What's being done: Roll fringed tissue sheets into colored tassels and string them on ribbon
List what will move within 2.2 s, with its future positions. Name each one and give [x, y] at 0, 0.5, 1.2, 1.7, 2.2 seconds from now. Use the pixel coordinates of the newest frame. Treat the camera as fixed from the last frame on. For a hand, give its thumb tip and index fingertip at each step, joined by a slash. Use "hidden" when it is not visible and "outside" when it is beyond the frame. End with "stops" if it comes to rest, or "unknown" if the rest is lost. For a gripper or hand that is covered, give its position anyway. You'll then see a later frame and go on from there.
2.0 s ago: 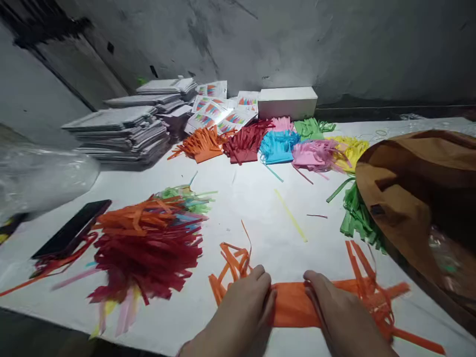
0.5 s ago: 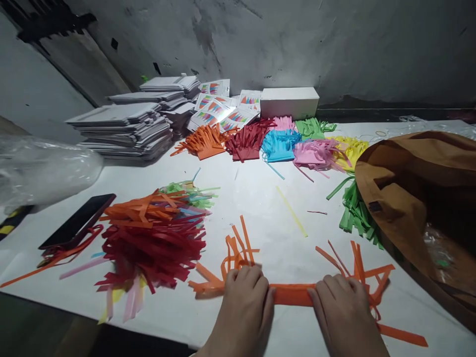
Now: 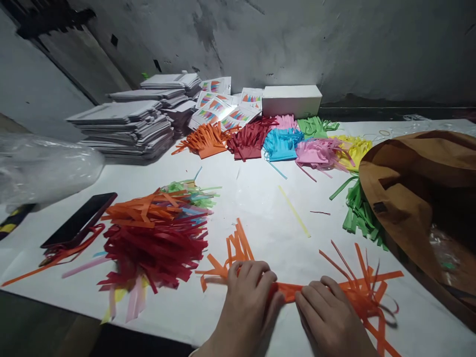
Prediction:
orange fringed tissue sheet: [289, 293] [293, 299] [289, 296] [291, 299] [300, 298]
left hand: [274, 286]/[278, 289] [278, 300]/[276, 310] [275, 294]/[282, 301] [277, 292]/[279, 302] [281, 293]/[284, 299]
right hand: [312, 304]/[295, 306] [325, 309]/[308, 306] [311, 305]/[295, 307] [315, 302]/[300, 307] [324, 294]/[312, 302]

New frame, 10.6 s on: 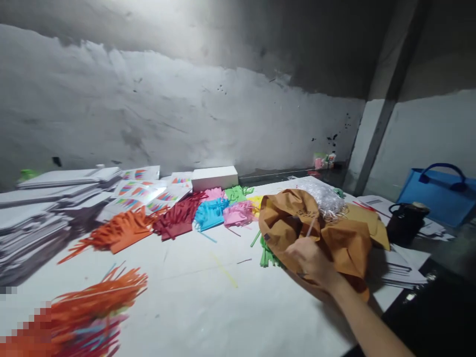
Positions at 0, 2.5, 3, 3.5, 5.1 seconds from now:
long white ribbon: [310, 230] [191, 306] [198, 313] [190, 323] [268, 303]
right hand: [291, 254]/[288, 259] [203, 301]/[191, 289] unknown

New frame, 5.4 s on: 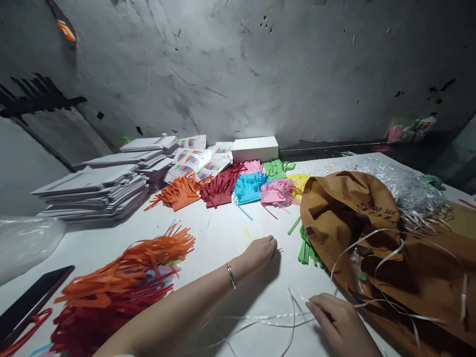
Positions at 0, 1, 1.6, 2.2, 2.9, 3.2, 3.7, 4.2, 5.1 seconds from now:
long white ribbon: [299, 313] [255, 341] [255, 340] [258, 342] [254, 346] [252, 345] [249, 345] [251, 344] [247, 342]
thin dark red threading needle: [279, 250] outside outside outside outside outside outside outside outside
left hand: [280, 255]/[279, 250] [253, 348]/[254, 347] outside outside outside outside outside outside outside
right hand: [311, 304]/[308, 316] [257, 353]/outside [265, 348]/[261, 344] outside outside outside outside outside outside

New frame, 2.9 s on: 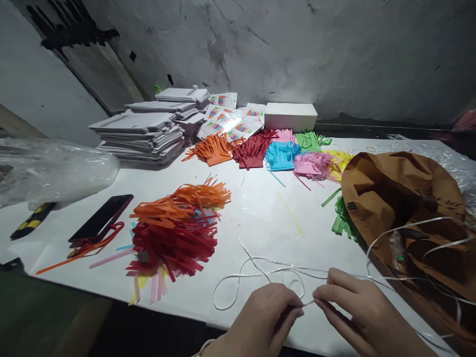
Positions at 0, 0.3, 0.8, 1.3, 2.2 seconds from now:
thin dark red threading needle: [307, 303] [308, 314] [313, 335] [308, 337] [310, 345]
left hand: [296, 310]/[303, 313] [294, 321]/[300, 322] [296, 334]/[303, 340] [291, 342]/[299, 342] [298, 337]/[300, 346]
right hand: [323, 299]/[317, 310] [319, 315]/[315, 323] [322, 333]/[321, 339] [317, 333]/[311, 340] [318, 338]/[315, 349]

